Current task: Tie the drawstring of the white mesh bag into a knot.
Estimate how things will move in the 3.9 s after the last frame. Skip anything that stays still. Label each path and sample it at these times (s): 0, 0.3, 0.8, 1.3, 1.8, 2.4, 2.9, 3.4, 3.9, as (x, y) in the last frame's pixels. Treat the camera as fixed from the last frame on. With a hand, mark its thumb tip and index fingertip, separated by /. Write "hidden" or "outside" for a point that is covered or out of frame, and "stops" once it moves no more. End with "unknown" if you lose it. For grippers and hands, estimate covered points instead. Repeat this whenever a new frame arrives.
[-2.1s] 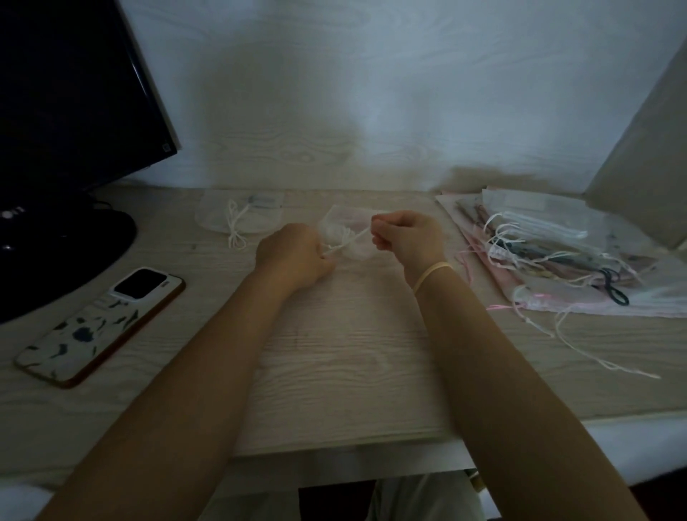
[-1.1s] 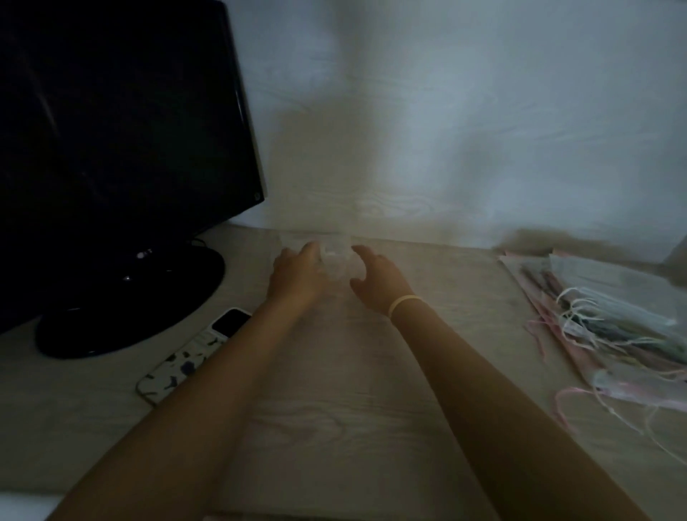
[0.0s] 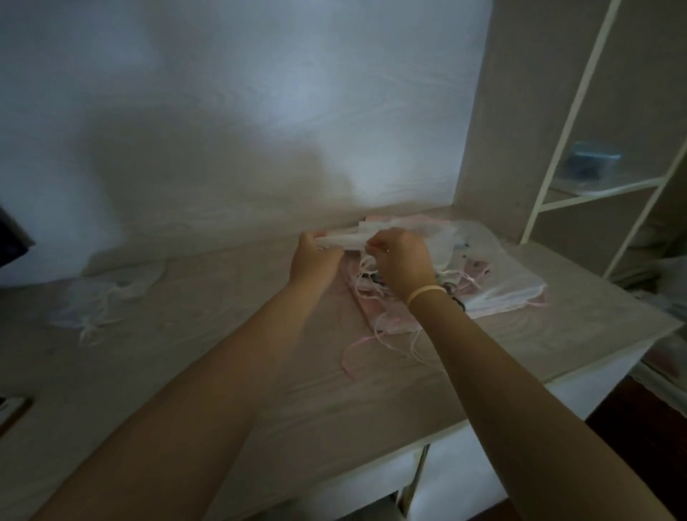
white mesh drawstring bag with white label: (352, 236) (269, 262) (251, 266) (255, 269) (258, 269) (255, 288) (245, 291) (261, 293) (265, 283)
left hand: (337, 250)/(325, 236) (219, 286)/(238, 271) (198, 292)/(202, 284) (187, 302)/(190, 323) (172, 287)/(171, 289) (205, 298)/(214, 308) (200, 275)/(220, 301) (214, 297)/(216, 300) (224, 288)/(234, 300)
right hand: (372, 246)/(371, 248) (286, 272)/(279, 268) (279, 277)/(281, 285) (298, 257)/(284, 266) (296, 262)/(269, 279) (272, 260)/(245, 273) (215, 312)/(211, 302) (253, 277)/(247, 284) (235, 295)/(226, 309)

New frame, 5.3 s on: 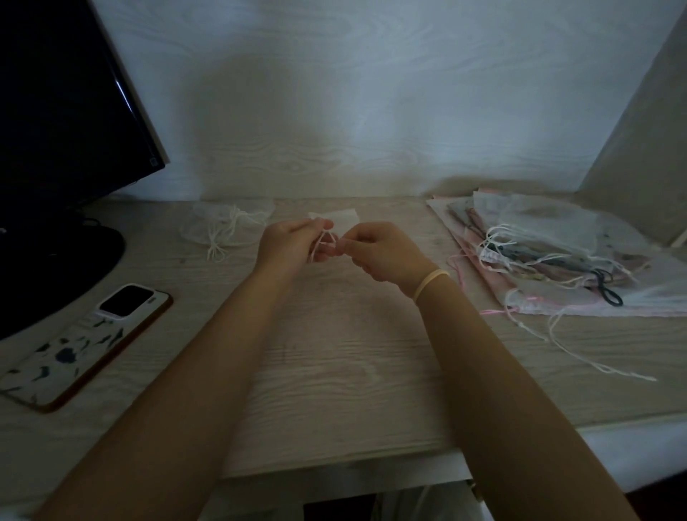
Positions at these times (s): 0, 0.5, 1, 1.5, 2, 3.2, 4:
white mesh drawstring bag with white label: (337, 226) (336, 226) (336, 233) (332, 259) (331, 260) (349, 238) (352, 238)
left hand: (320, 222)/(332, 226) (329, 224)/(343, 232) (328, 227)/(338, 230) (330, 221)/(342, 229) (329, 221)/(340, 230) (316, 242)/(319, 250) (295, 229)/(272, 201)
right hand: (337, 239)/(339, 252) (354, 240)/(346, 224) (347, 243)/(348, 235) (346, 248)/(343, 253) (357, 233)/(350, 241) (374, 232)/(386, 241) (356, 262)/(357, 259)

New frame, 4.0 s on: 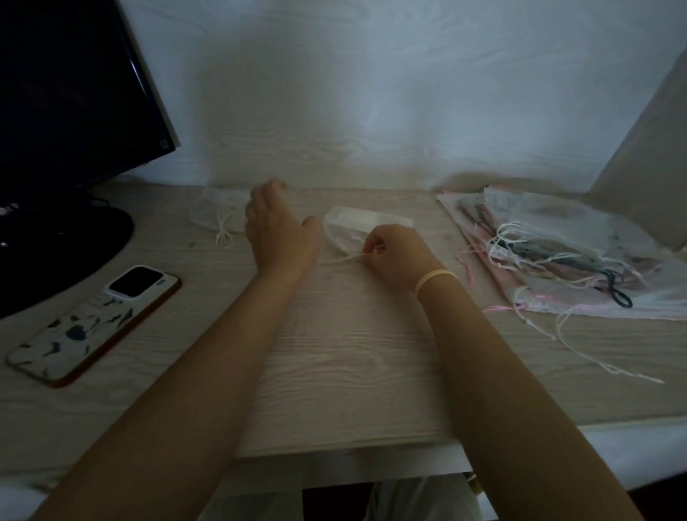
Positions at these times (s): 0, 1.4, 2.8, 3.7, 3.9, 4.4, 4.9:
white mesh drawstring bag with white label: (362, 229) (342, 223) (343, 221) (345, 233) (345, 235) (351, 233) (350, 232)
left hand: (305, 217)/(284, 188) (349, 230)/(350, 238) (333, 220)/(333, 225) (348, 223)/(327, 216) (348, 220)/(325, 211) (349, 233)/(343, 223) (348, 234)/(349, 230)
right hand: (365, 253)/(366, 250) (362, 241)/(366, 246) (346, 238)/(353, 230) (340, 245)/(351, 234) (342, 242)/(352, 233) (351, 233)/(356, 228) (356, 229)/(349, 226)

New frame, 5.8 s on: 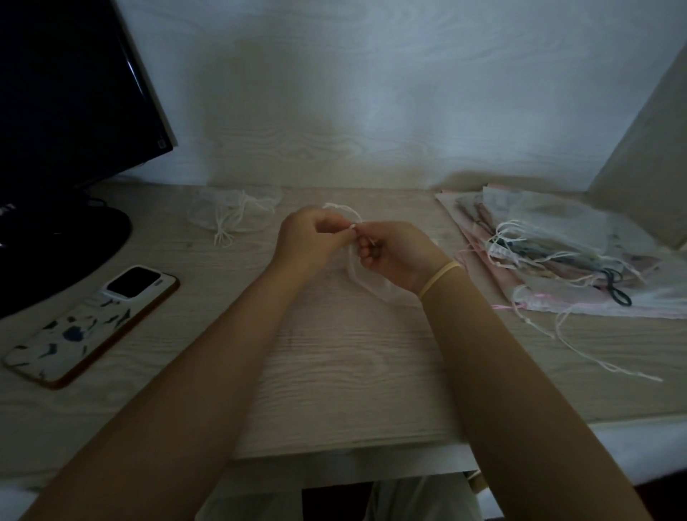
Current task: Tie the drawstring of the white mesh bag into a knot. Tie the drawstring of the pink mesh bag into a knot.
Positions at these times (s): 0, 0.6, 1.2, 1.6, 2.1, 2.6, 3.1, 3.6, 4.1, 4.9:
white mesh drawstring bag with white label: (378, 271) (374, 261) (383, 232) (293, 159) (235, 190) (246, 193) stops
pale pinkish mesh drawstring bag: (549, 216) (549, 216) (549, 216) (549, 216) (549, 216) (549, 216) (516, 232) (372, 206) (350, 207) (349, 217)
left hand: (356, 232)/(355, 227) (324, 228)/(315, 237) (319, 206)/(319, 212) (239, 157)/(238, 161) (194, 182)/(194, 190) (340, 167)/(340, 168) (511, 232)/(509, 225) (370, 176)/(368, 202) (325, 209)/(328, 229) (292, 203)/(290, 212)
right hand: (355, 231)/(352, 234) (377, 222)/(378, 227) (339, 258)/(353, 246) (266, 198)/(287, 169) (259, 189)/(244, 165) (385, 181)/(376, 170) (567, 242)/(562, 240) (396, 211)/(390, 214) (394, 227)/(392, 218) (409, 211)/(411, 222)

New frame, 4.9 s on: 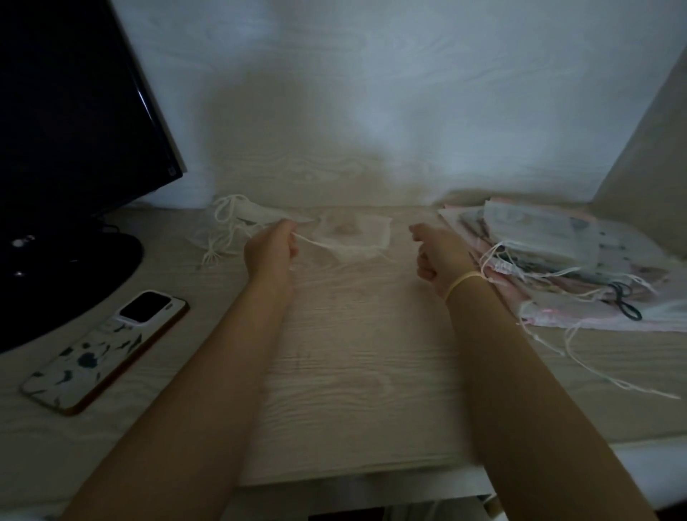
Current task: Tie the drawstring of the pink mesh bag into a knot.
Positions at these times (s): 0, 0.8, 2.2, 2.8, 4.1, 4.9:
pale pinkish mesh drawstring bag: (353, 235) (350, 245) (348, 245) (343, 249) (358, 245) (356, 251)
left hand: (297, 225)/(295, 235) (322, 221)/(338, 231) (308, 220)/(323, 231) (327, 205)/(353, 257) (351, 249)/(356, 253) (347, 235)/(354, 255)
right hand: (411, 229)/(415, 240) (363, 260)/(373, 259) (383, 236)/(392, 229) (342, 247)/(348, 247) (385, 224)/(382, 212) (353, 249)/(350, 235)

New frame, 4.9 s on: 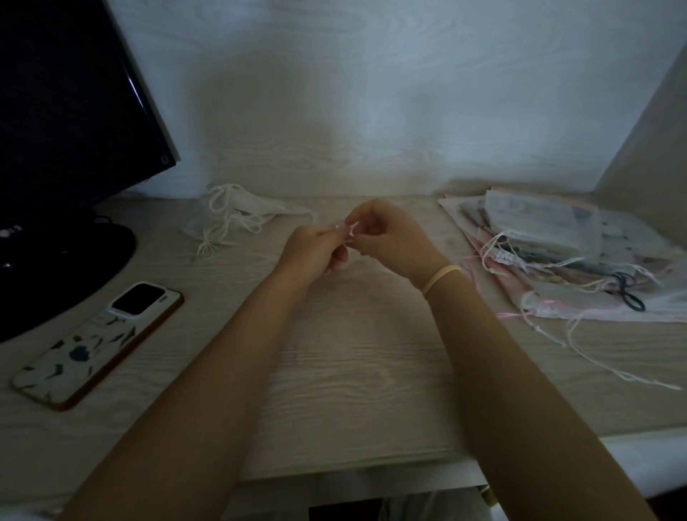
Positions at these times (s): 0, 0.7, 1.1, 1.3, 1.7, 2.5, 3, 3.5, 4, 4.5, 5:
pale pinkish mesh drawstring bag: (354, 242) (360, 222) (355, 240) (353, 244) (350, 238) (351, 241) (356, 236) (351, 243) (344, 230) (345, 235) (353, 231)
left hand: (345, 225)/(353, 246) (331, 220)/(349, 228) (338, 223)/(354, 236) (342, 225)/(355, 236) (340, 215)/(357, 228) (331, 212)/(346, 228) (319, 218)/(332, 232) (308, 209)/(322, 223) (307, 209)/(296, 198) (333, 227)/(335, 241) (342, 226)/(344, 240)
right hand: (352, 240)/(349, 225) (346, 237)/(357, 247) (364, 226)/(359, 214) (349, 245)/(351, 229) (356, 243)/(349, 237) (367, 223)/(360, 232) (377, 224)/(382, 236) (348, 259)/(355, 248) (363, 229)/(372, 233) (350, 240)/(359, 238) (354, 253)/(354, 244)

